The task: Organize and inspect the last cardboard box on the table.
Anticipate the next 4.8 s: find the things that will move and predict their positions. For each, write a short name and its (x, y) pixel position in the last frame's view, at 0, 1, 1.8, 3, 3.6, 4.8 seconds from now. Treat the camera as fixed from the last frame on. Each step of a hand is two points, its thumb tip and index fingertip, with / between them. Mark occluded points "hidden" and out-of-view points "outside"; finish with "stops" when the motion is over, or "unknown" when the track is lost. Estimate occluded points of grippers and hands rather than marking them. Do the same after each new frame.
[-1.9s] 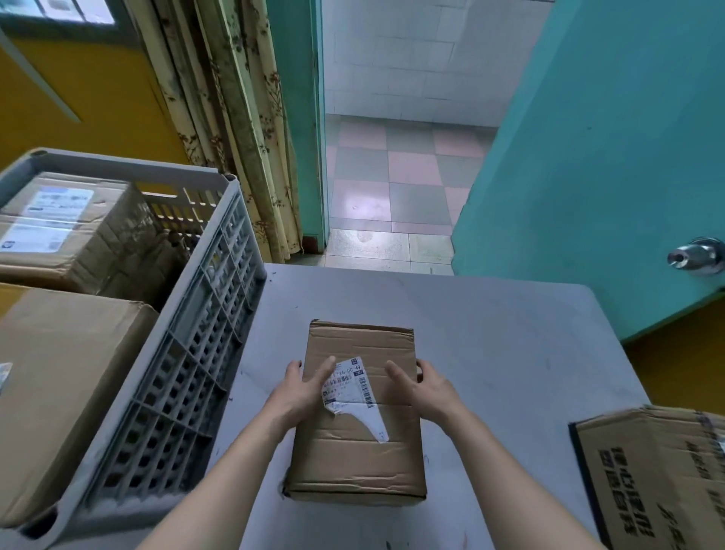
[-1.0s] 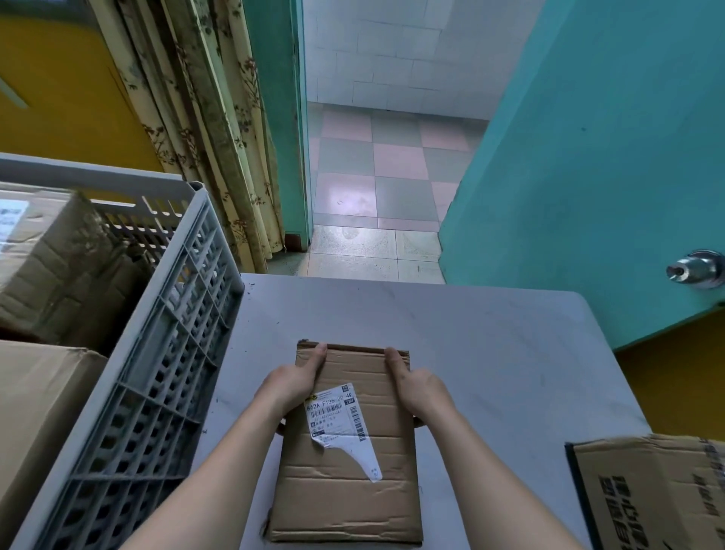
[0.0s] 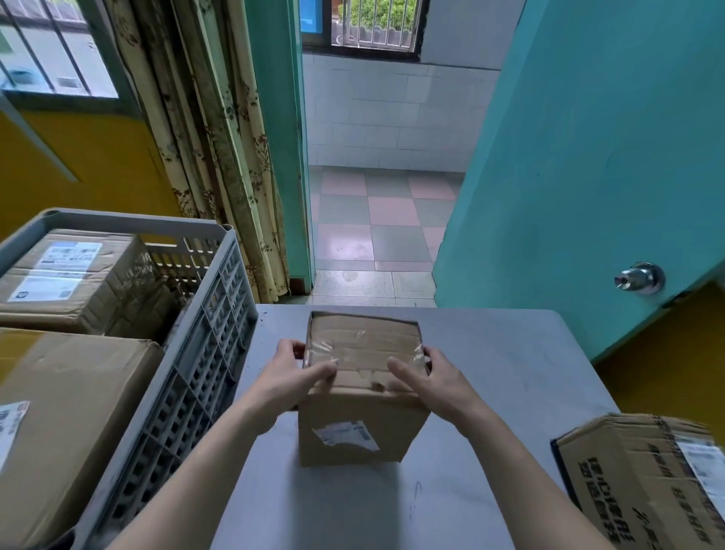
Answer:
cardboard box with torn white label: (361, 388) (358, 407) (359, 407) (355, 415) (355, 412) (361, 410)
left hand: (339, 361)/(313, 352) (335, 347)/(304, 365) (328, 332)/(316, 376) (339, 434)/(308, 411) (338, 414)/(307, 415) (339, 342)/(312, 370)
right hand: (387, 358)/(409, 353) (383, 351)/(399, 382) (396, 333)/(406, 390) (373, 440)/(397, 411) (372, 413)/(388, 415) (380, 334)/(396, 368)

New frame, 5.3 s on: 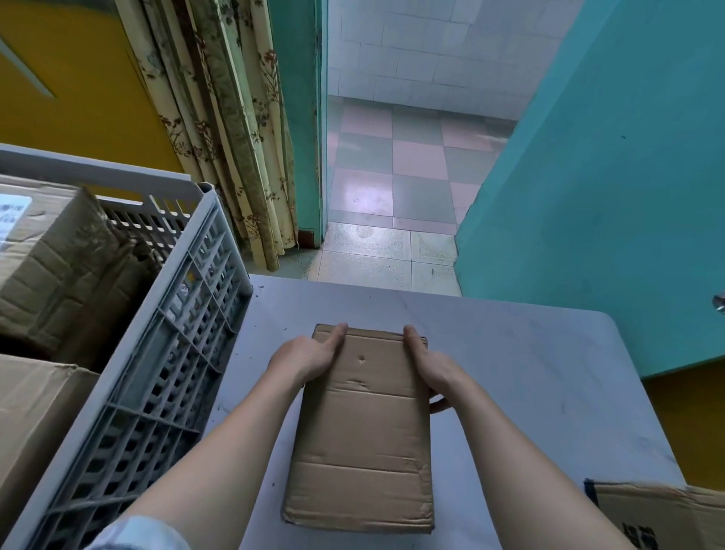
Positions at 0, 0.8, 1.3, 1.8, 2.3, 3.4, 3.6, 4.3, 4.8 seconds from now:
cardboard box with torn white label: (362, 428) (363, 412) (355, 436) (355, 445) (358, 451) (356, 430) (351, 440) (352, 434) (354, 430)
left hand: (344, 322)/(312, 360) (329, 309)/(327, 328) (349, 394)/(298, 365) (334, 391)/(286, 376) (334, 384)/(283, 378) (308, 390)/(301, 405) (304, 425)/(300, 418) (291, 445)/(293, 437) (332, 423)/(307, 432)
right hand: (407, 321)/(408, 370) (430, 329)/(420, 337) (384, 422)/(409, 383) (393, 402)/(415, 387) (398, 390)/(408, 403) (408, 403)/(420, 394) (396, 437)/(412, 417) (425, 434)/(408, 446) (376, 459)/(405, 422)

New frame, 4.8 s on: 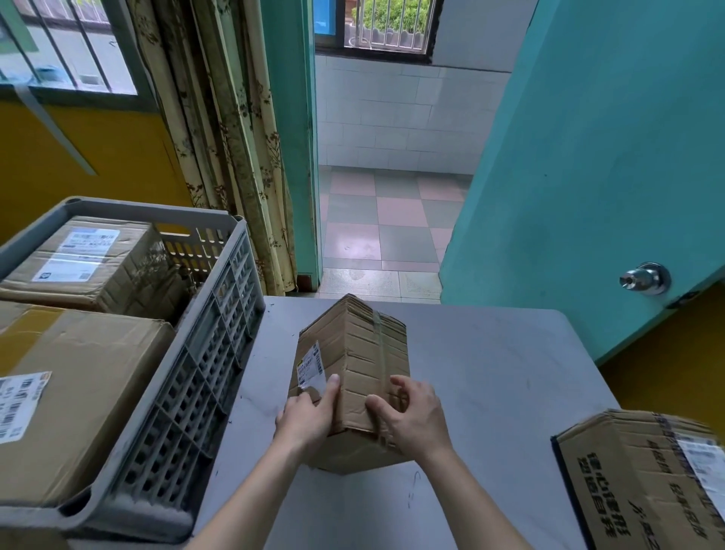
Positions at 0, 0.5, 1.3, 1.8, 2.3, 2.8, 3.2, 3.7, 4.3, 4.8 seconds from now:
cardboard box with torn white label: (351, 383) (356, 400) (358, 399) (357, 393) (359, 392) (360, 394) (359, 397) (350, 404) (364, 401) (357, 401)
left hand: (335, 372)/(315, 398) (346, 400)/(324, 396) (345, 384)/(315, 390) (339, 341)/(311, 363) (340, 321)/(317, 344) (338, 308)/(320, 350) (337, 309)/(324, 349) (331, 339)/(328, 360) (344, 374)/(324, 370) (327, 383)/(309, 382)
right hand: (368, 395)/(390, 376) (366, 410)/(388, 387) (367, 389)/(387, 386) (369, 344)/(390, 375) (371, 317)/(388, 359) (382, 307)/(386, 354) (384, 308)/(382, 353) (397, 353)/(389, 385) (404, 386)/(397, 378) (403, 380)/(397, 411)

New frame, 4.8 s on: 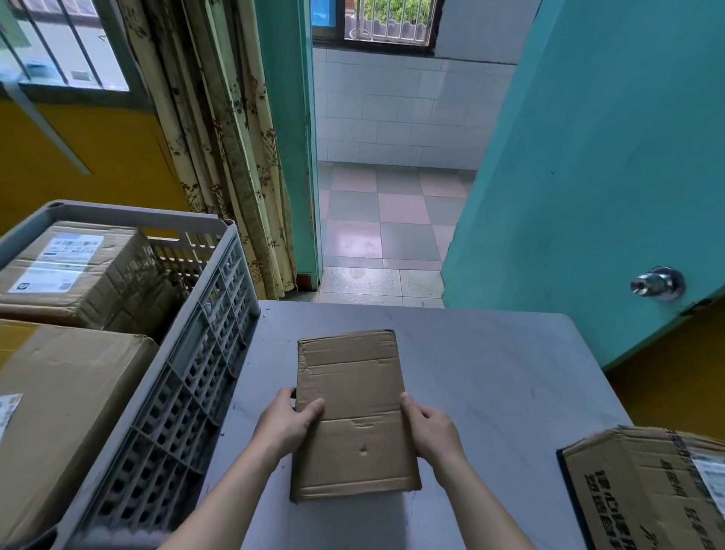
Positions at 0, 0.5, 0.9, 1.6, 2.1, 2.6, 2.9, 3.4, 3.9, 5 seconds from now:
cardboard box with torn white label: (353, 415) (370, 401) (361, 400) (364, 400) (365, 395) (366, 394) (368, 395) (369, 394) (356, 394) (358, 403)
left hand: (322, 396)/(303, 394) (336, 402)/(320, 381) (353, 391)/(329, 376) (347, 373)/(326, 370) (349, 351)/(327, 355) (348, 331)/(324, 349) (345, 314)/(328, 355) (345, 308)/(335, 354) (329, 348)/(333, 370) (334, 393)/(312, 374)
right hand: (402, 393)/(396, 425) (401, 393)/(414, 402) (374, 415)/(392, 385) (374, 397)/(389, 382) (377, 354)/(386, 359) (380, 329)/(387, 347) (382, 317)/(390, 349) (390, 312)/(392, 349) (399, 361)/(386, 399) (395, 395)/(408, 387)

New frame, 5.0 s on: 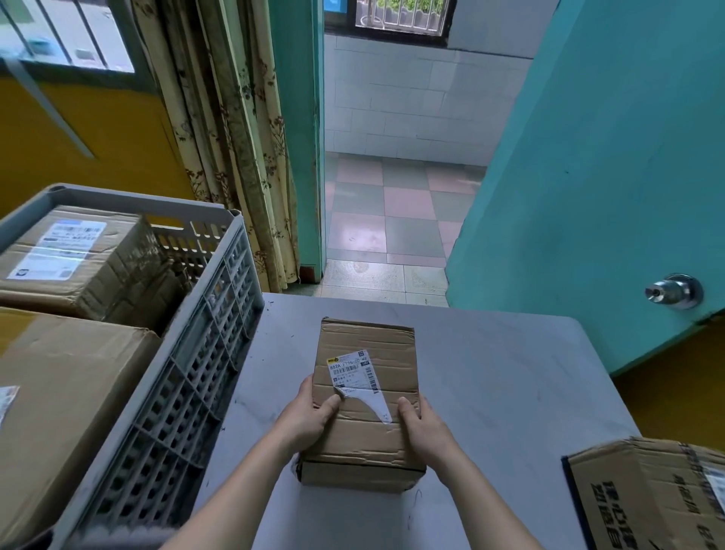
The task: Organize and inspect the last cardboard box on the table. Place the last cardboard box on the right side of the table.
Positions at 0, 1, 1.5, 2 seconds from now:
cardboard box with torn white label: (362, 403) (523, 356) (603, 342) (614, 364)
left hand: (339, 392)/(316, 371) (505, 360)/(475, 326) (594, 333)/(565, 317) (601, 350)/(574, 343)
right hand: (400, 395)/(413, 387) (580, 360)/(586, 356) (649, 338)/(656, 327) (652, 364)/(653, 354)

